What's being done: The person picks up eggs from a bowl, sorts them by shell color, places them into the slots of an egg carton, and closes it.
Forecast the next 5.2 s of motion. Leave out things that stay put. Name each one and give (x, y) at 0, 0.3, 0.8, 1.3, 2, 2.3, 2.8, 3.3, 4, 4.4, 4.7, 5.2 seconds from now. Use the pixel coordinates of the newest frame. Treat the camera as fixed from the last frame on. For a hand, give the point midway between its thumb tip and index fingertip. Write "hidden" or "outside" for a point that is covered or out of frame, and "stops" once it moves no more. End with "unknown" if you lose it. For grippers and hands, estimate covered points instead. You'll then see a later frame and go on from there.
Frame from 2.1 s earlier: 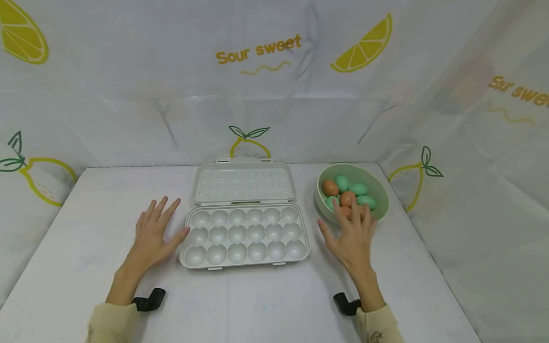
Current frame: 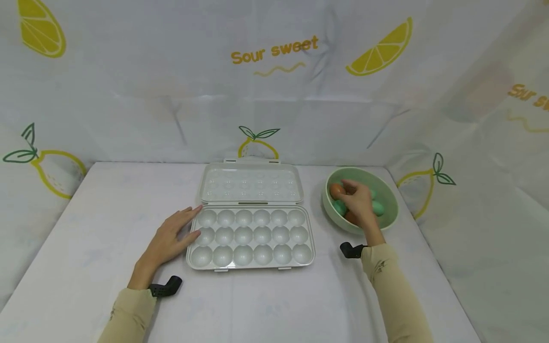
brown egg: (337, 191) (337, 190) (335, 189) (332, 178) (242, 198) (220, 206) (208, 216) stops
right hand: (346, 187) (342, 187) (341, 186) (337, 174) (245, 198) (221, 206) (208, 215) (208, 216) (287, 191) (353, 190) (362, 192) (356, 196)

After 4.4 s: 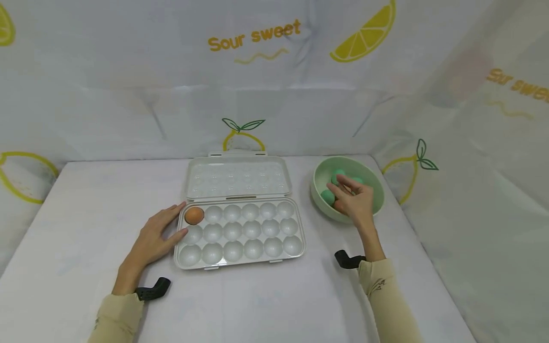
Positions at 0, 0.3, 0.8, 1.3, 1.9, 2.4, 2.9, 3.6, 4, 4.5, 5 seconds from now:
brown egg: (342, 193) (342, 193) (337, 191) (333, 187) (332, 184) (332, 174) (292, 171) (217, 208) (213, 214) stops
right hand: (340, 181) (350, 182) (344, 186) (339, 183) (339, 181) (337, 172) (298, 171) (220, 209) (215, 214) (215, 215) (228, 204)

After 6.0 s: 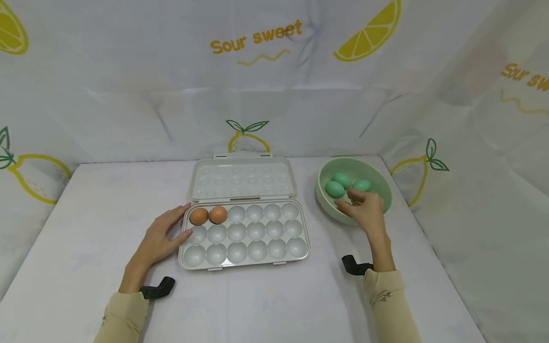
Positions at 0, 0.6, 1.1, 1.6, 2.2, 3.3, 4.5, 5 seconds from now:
brown egg: hidden (339, 204) (332, 196) (331, 185) (298, 184) (236, 212) stops
right hand: (349, 197) (343, 201) (335, 194) (335, 184) (304, 185) (238, 213) (246, 212) (302, 186)

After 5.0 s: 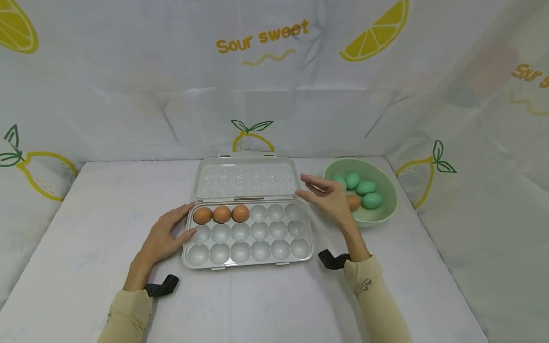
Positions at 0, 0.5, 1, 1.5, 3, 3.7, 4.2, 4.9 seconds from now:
brown egg: (352, 202) (352, 202) (352, 202) (340, 201) (330, 173) (265, 202) (258, 212) (258, 212)
right hand: (306, 186) (351, 190) (357, 199) (348, 203) (334, 172) (269, 202) (260, 212) (260, 212)

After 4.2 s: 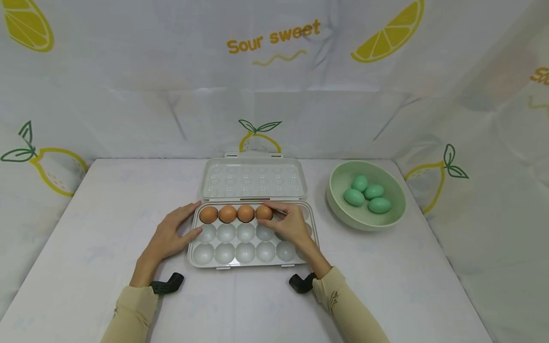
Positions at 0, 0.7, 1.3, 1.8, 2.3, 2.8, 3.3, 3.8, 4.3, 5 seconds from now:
green egg: (353, 197) (353, 197) (353, 197) (353, 197) (353, 197) (360, 209) (348, 204) (343, 195) (353, 188) (294, 192)
right hand: (267, 213) (266, 213) (271, 210) (337, 190) (370, 200) (363, 210) (351, 205) (347, 196) (356, 188) (298, 192)

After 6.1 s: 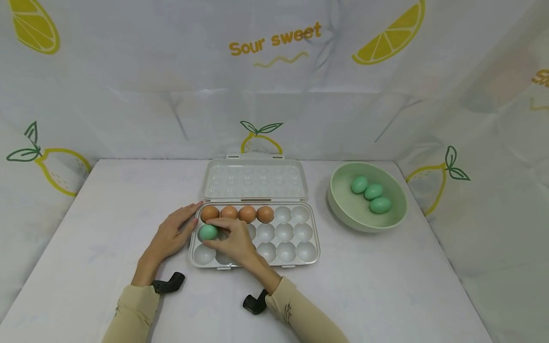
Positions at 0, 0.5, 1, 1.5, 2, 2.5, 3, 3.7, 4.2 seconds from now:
green egg: (359, 185) (359, 185) (359, 185) (359, 185) (359, 185) (356, 183) (341, 190) (341, 183) (342, 179)
right hand: (209, 234) (208, 236) (240, 207) (346, 167) (369, 177) (365, 184) (346, 189) (346, 182) (346, 177)

